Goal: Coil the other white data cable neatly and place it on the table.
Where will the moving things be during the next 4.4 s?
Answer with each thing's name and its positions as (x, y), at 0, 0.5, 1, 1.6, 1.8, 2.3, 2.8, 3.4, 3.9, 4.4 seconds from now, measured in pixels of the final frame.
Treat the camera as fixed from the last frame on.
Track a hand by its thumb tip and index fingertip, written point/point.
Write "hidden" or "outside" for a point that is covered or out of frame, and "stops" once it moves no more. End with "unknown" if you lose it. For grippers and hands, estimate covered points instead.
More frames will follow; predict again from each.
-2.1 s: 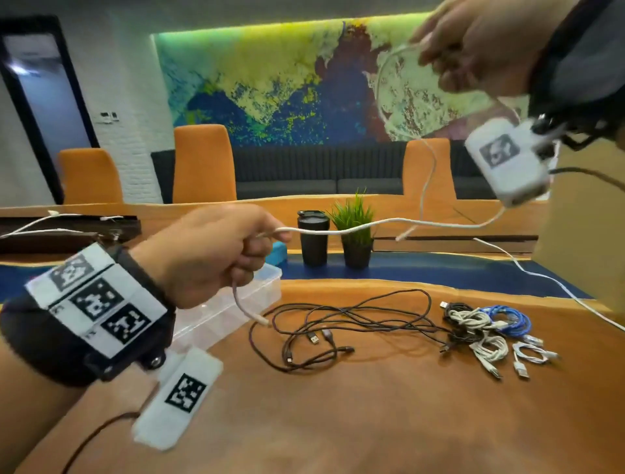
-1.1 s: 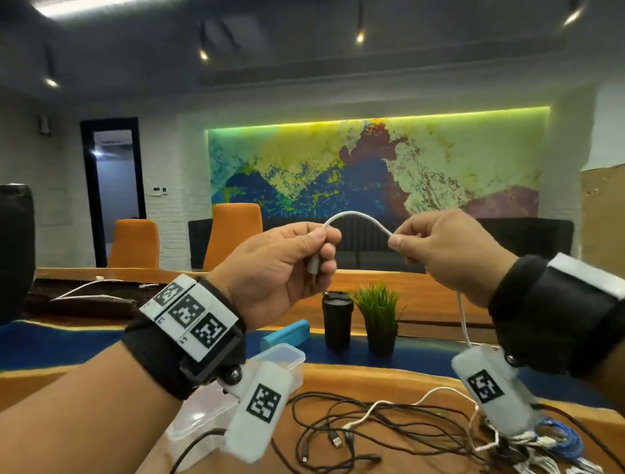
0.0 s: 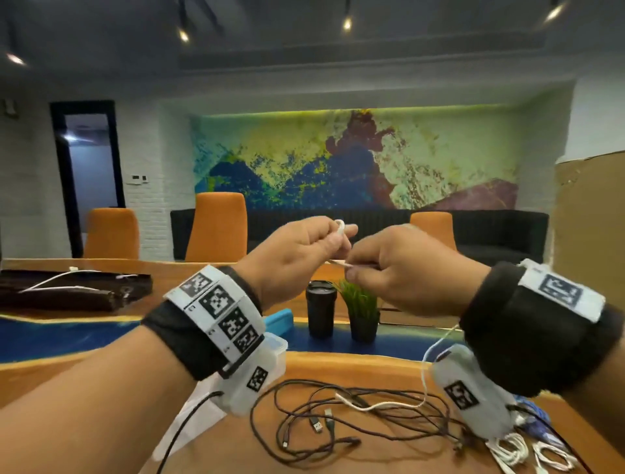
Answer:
white data cable: (340, 256) (332, 244) (332, 249) (340, 273) (349, 274) (353, 296) (352, 303) (321, 283) (339, 294) (347, 295)
left hand: (340, 235)/(347, 255) (327, 218)/(347, 236) (328, 222)/(355, 247) (332, 247)/(341, 269) (333, 247)/(345, 273) (343, 279)/(347, 284) (346, 297)/(346, 292) (306, 275)/(310, 271) (322, 285)/(328, 279) (334, 287)/(340, 280)
right hand: (343, 272)/(358, 288) (335, 292)/(345, 304) (336, 297)/(336, 315) (358, 254)/(341, 261) (353, 264)/(346, 242) (358, 280)/(351, 285) (358, 287)/(351, 288) (366, 316)/(362, 325) (404, 273)/(391, 270) (356, 299)/(340, 298)

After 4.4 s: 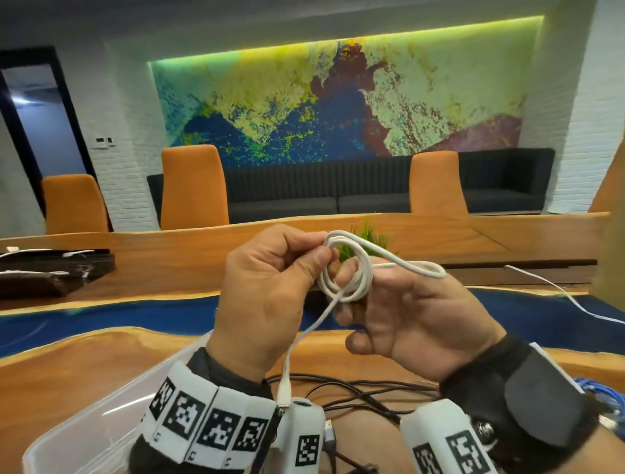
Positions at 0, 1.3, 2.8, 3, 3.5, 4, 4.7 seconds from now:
white data cable: (347, 267) (324, 249) (300, 239) (360, 269) (350, 287) (353, 282) (346, 290)
left hand: (324, 253)/(332, 241) (295, 242)/(301, 230) (276, 221)/(284, 211) (329, 245)/(348, 237) (334, 264)/(352, 267) (337, 263)/(353, 266) (339, 266)/(351, 267)
right hand: (363, 274)/(334, 272) (414, 232)/(398, 230) (341, 324)/(331, 335) (395, 264)/(378, 270) (413, 230)/(390, 235) (336, 299)/(336, 278) (346, 302)/(355, 306)

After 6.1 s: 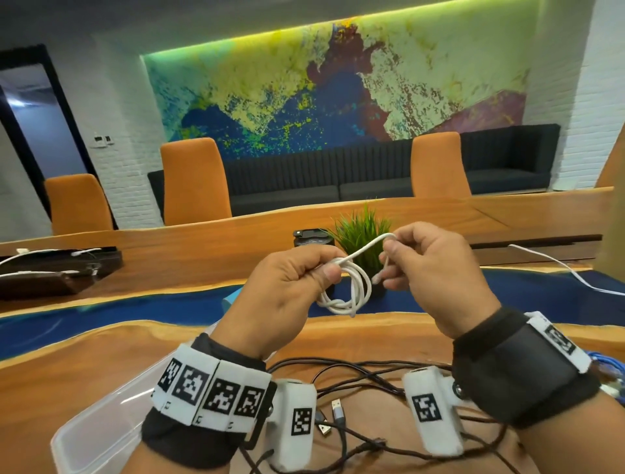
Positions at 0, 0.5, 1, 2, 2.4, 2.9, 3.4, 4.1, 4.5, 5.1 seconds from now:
white data cable: (346, 286) (353, 270) (318, 245) (357, 278) (356, 267) (337, 269) (361, 287) (361, 287) (351, 284) (337, 271)
left hand: (335, 266)/(354, 265) (336, 254)/(350, 251) (302, 232)/(309, 232) (345, 254)/(353, 235) (336, 243)/(341, 223) (333, 255)/(337, 240) (357, 260)/(364, 261) (352, 265)/(365, 240) (348, 267)/(349, 256) (330, 262)/(335, 257)
right hand: (391, 240)/(383, 244) (355, 263)/(336, 264) (382, 241)/(366, 247) (368, 255)/(358, 257) (367, 231)/(342, 262) (371, 249)/(358, 250) (370, 250)/(359, 241) (371, 254)/(350, 266) (355, 245)/(342, 248) (351, 251)/(337, 246)

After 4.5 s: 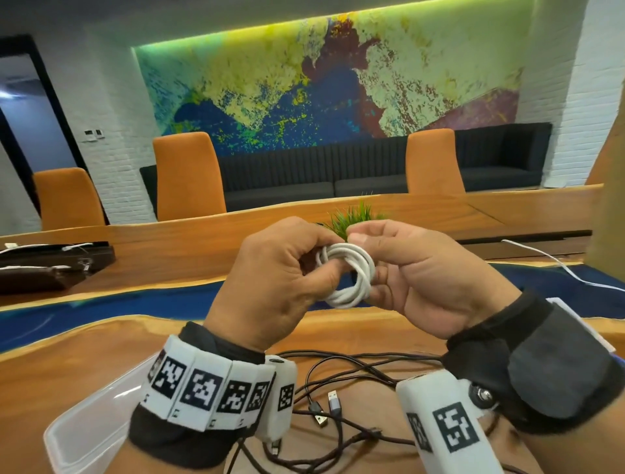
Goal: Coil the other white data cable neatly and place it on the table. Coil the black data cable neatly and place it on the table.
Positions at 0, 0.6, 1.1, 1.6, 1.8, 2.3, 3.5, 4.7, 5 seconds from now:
white data cable: (348, 276) (335, 262) (341, 263) (344, 257) (355, 256) (361, 255) (570, 319) (593, 409) (593, 409)
black data cable: (356, 369) (356, 369) (356, 369) (356, 369) (356, 369) (356, 369) (356, 369) (377, 373) (366, 249)
left hand: (345, 258)/(346, 248) (327, 253)/(331, 249) (330, 252)/(339, 248) (331, 238)/(342, 233) (339, 237)/(351, 240) (344, 241)/(352, 243) (334, 414)/(328, 400) (312, 366)/(301, 364) (333, 242)/(323, 265)
right hand: (352, 236)/(338, 240) (348, 242)/(334, 238) (356, 249)/(354, 239) (347, 255)/(348, 244) (356, 238)/(360, 238) (365, 229)/(355, 235) (569, 306)/(572, 308) (386, 383)/(380, 377) (365, 293)/(357, 265)

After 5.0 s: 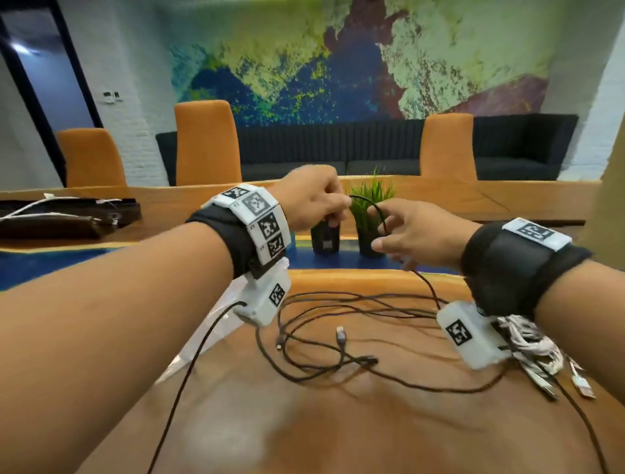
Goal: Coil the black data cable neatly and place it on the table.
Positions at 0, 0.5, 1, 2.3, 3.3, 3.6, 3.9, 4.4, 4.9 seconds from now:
black data cable: (376, 210) (364, 93) (331, 146) (355, 63) (330, 138) (336, 167) (347, 178) (361, 208) (360, 208)
left hand: (349, 199)/(340, 218) (331, 115)/(349, 128) (331, 79)/(341, 91) (355, 38)/(378, 64) (332, 130)/(342, 142) (336, 138)/(350, 153) (344, 146)/(356, 160) (348, 187)/(354, 191) (354, 200)/(350, 198)
right hand: (372, 243)/(368, 222) (382, 84)/(381, 89) (352, 160)/(352, 173) (391, 32)/(379, 38) (333, 165)/(347, 183) (364, 125)/(356, 136) (369, 146)/(349, 149) (375, 183)/(358, 187) (374, 185)/(360, 179)

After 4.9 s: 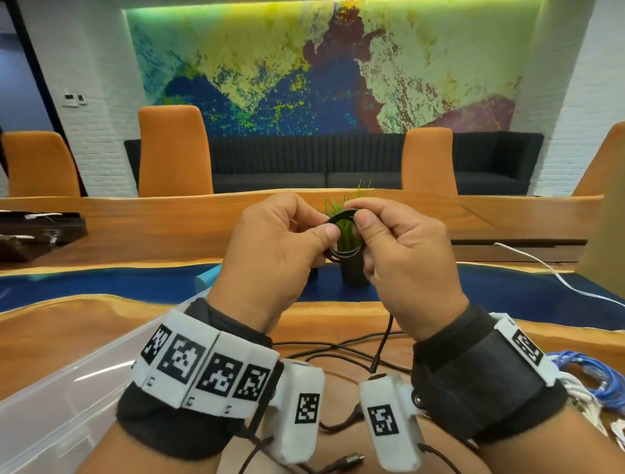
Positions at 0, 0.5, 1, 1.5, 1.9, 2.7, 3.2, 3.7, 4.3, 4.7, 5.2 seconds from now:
black data cable: (344, 236) (314, 207) (341, 219) (323, 212) (298, 220) (338, 214) (339, 222) (308, 204) (350, 241) (338, 244) (353, 258)
left hand: (336, 228)/(331, 226) (292, 204)/(285, 201) (320, 217)/(316, 209) (305, 207)/(303, 202) (283, 217)/(294, 204) (316, 209)/(325, 193) (320, 210)/(329, 195) (291, 188)/(299, 180) (336, 216)/(351, 215) (329, 224)/(333, 218) (353, 233)/(356, 223)
right hand: (363, 209)/(344, 200) (380, 228)/(366, 236) (367, 213)/(340, 207) (339, 259)/(322, 226) (451, 159)/(438, 149) (391, 204)/(380, 201) (368, 216)/(334, 225) (326, 281)/(333, 284) (359, 230)/(350, 236) (340, 245)/(339, 239) (372, 244)/(371, 246)

